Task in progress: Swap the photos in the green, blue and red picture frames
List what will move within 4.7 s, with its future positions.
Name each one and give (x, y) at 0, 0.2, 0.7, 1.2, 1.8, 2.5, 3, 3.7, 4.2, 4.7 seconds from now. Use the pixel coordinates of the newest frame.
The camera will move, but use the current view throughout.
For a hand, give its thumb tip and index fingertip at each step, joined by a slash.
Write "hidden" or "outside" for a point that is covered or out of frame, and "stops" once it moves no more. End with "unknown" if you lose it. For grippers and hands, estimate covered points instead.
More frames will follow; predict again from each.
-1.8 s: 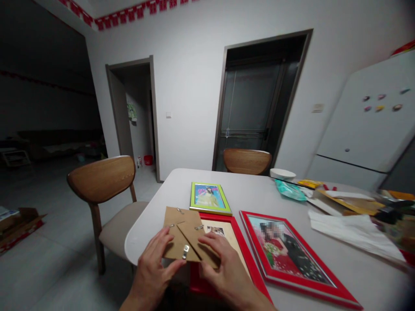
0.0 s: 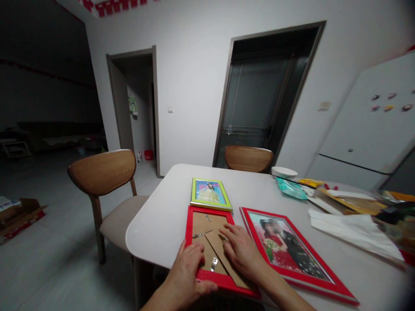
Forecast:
left hand: (217, 296)/(208, 264) (214, 294)/(207, 272) (213, 295)/(206, 275) (213, 296)/(207, 273) (214, 295)/(208, 263) (213, 294)/(207, 265) (210, 288)/(207, 256) stops
right hand: (224, 240)/(217, 233) (204, 237)/(199, 240) (197, 238)/(195, 242) (196, 236)/(193, 234) (207, 213)/(208, 215) (216, 278)/(210, 278) (217, 272)/(209, 274) stops

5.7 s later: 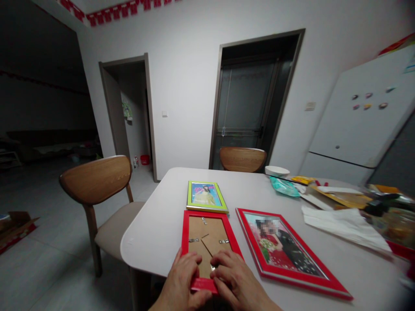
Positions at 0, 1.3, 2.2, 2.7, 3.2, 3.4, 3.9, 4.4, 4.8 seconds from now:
red picture frame with purple family photo: (210, 248) (210, 248) (213, 233) (272, 240) (289, 241) (283, 242) stops
larger brown backing board: (209, 244) (209, 244) (196, 218) hidden hidden hidden hidden hidden hidden
green picture frame: (206, 196) (206, 196) (206, 196) (206, 196) (206, 196) (206, 196) (207, 200) (198, 220) (206, 246)
left hand: (210, 295)/(204, 264) (207, 296)/(203, 278) (210, 271)/(208, 259) (267, 273)/(256, 251) (283, 292)/(277, 282) (244, 257)/(242, 246) (203, 215)/(202, 210) (198, 235)/(188, 212) (189, 253)/(183, 229)
right hand: (215, 278)/(212, 285) (216, 277)/(210, 284) (226, 247)/(219, 236) (292, 237)/(289, 225) (301, 236)/(296, 226) (299, 236)/(295, 228) (216, 218)/(215, 218) (217, 247)/(208, 228) (211, 286)/(192, 263)

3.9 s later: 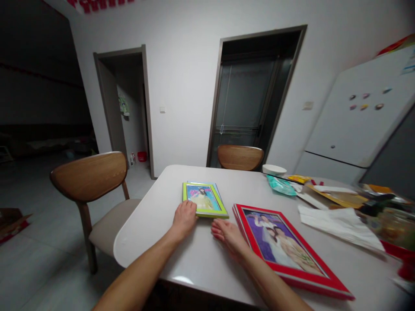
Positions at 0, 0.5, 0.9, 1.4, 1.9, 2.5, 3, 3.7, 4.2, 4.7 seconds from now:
green picture frame: (204, 199) (190, 222) (201, 248) (201, 249) (203, 250) (202, 249) (204, 251) (208, 251) (208, 249) (211, 256)
left hand: (199, 214)/(199, 209) (194, 237)/(184, 212) (184, 255)/(179, 229) (180, 264)/(175, 235) (179, 263)/(177, 233) (179, 262)/(178, 234) (179, 263)/(178, 234) (182, 260)/(181, 232) (183, 261)/(182, 234) (189, 246)/(187, 234)
right hand: (213, 217)/(212, 217) (214, 249)/(205, 228) (206, 287)/(188, 264) (205, 267)/(195, 253) (219, 236)/(216, 242) (184, 242)/(183, 244) (195, 224)/(195, 228) (202, 230)/(196, 226) (205, 265)/(202, 259) (209, 248)/(200, 237)

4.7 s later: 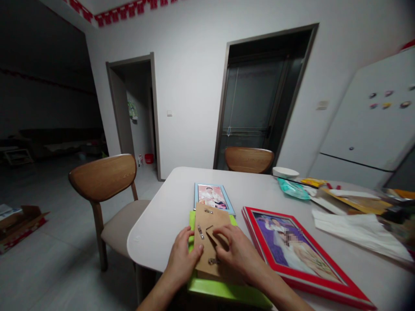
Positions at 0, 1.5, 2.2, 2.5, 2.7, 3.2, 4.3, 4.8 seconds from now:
green picture frame: (222, 257) (223, 248) (222, 255) stops
smaller brown backing board: (215, 240) (161, 238) stops
photo of girl in yellow dress with cream backing paper: hidden (203, 218) (193, 254) (196, 252) (197, 251) (194, 242) (227, 249) (221, 247)
left hand: (200, 245)/(197, 234) (194, 242)/(195, 219) (171, 272)/(174, 246) (176, 279)/(191, 257) (177, 275)/(189, 254) (182, 271)/(192, 249) (209, 304)/(209, 260) (203, 304)/(210, 285)
right hand: (220, 249)/(211, 238) (239, 232)/(238, 213) (234, 244)/(231, 240) (232, 246)/(230, 240) (224, 246)/(220, 237) (211, 238)/(206, 227) (232, 232)/(222, 222) (227, 230)/(227, 231)

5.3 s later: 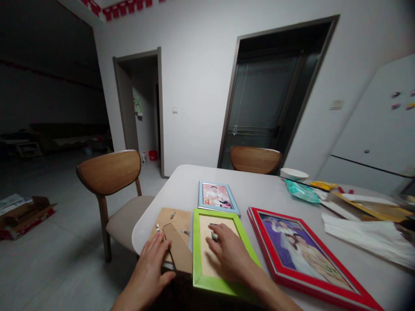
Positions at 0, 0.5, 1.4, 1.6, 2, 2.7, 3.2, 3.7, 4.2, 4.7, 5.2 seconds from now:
smaller brown backing board: (171, 237) (169, 234) (222, 246) (220, 247) (218, 246) (219, 246) (219, 246) (218, 247) (218, 249) (222, 248) (228, 243)
left hand: (168, 275)/(172, 245) (162, 259)/(162, 239) (218, 299)/(213, 267) (213, 295)/(210, 272) (213, 296)/(209, 270) (210, 295)/(207, 264) (210, 295)/(207, 273) (210, 297)/(207, 270) (211, 301)/(209, 266) (223, 307)/(224, 275) (216, 294)/(227, 273)
right hand: (209, 239)/(208, 229) (179, 260)/(173, 238) (234, 268)/(227, 255) (225, 276)/(214, 269) (225, 285)/(214, 280) (236, 244)/(233, 249) (205, 241)/(202, 244) (211, 230)/(208, 232) (210, 218)/(214, 222) (222, 216)/(220, 219) (241, 237)/(236, 231)

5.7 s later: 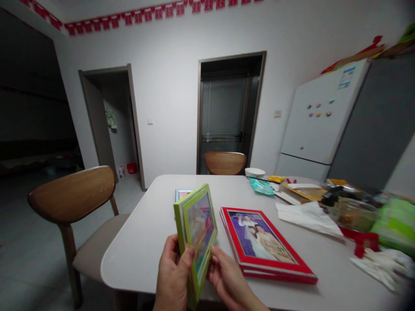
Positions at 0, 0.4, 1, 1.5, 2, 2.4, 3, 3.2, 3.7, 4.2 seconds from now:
green picture frame: (198, 238) (261, 228) (258, 234) (252, 223) stops
photo of girl in yellow dress with cream backing paper: (200, 233) (259, 226) (255, 231) (252, 221) stops
light blue picture frame: (184, 194) (184, 194) (191, 203) (187, 228) (178, 225) (177, 239) (180, 247) stops
left hand: (192, 244)/(187, 233) (247, 254)/(239, 236) (211, 229)/(203, 213) (203, 269)/(194, 246) (185, 254)/(186, 233) (164, 264)/(159, 244) (178, 290)/(182, 274) (178, 290)/(180, 275) (177, 289)/(179, 258) (179, 291)/(180, 266)
right hand: (212, 243)/(204, 242) (273, 220)/(269, 215) (255, 253)/(252, 234) (240, 249)/(239, 231) (218, 246)/(213, 231) (190, 252)/(188, 239) (191, 266)/(186, 266) (189, 261)/(184, 263) (174, 244)/(173, 245) (183, 228)/(183, 230)

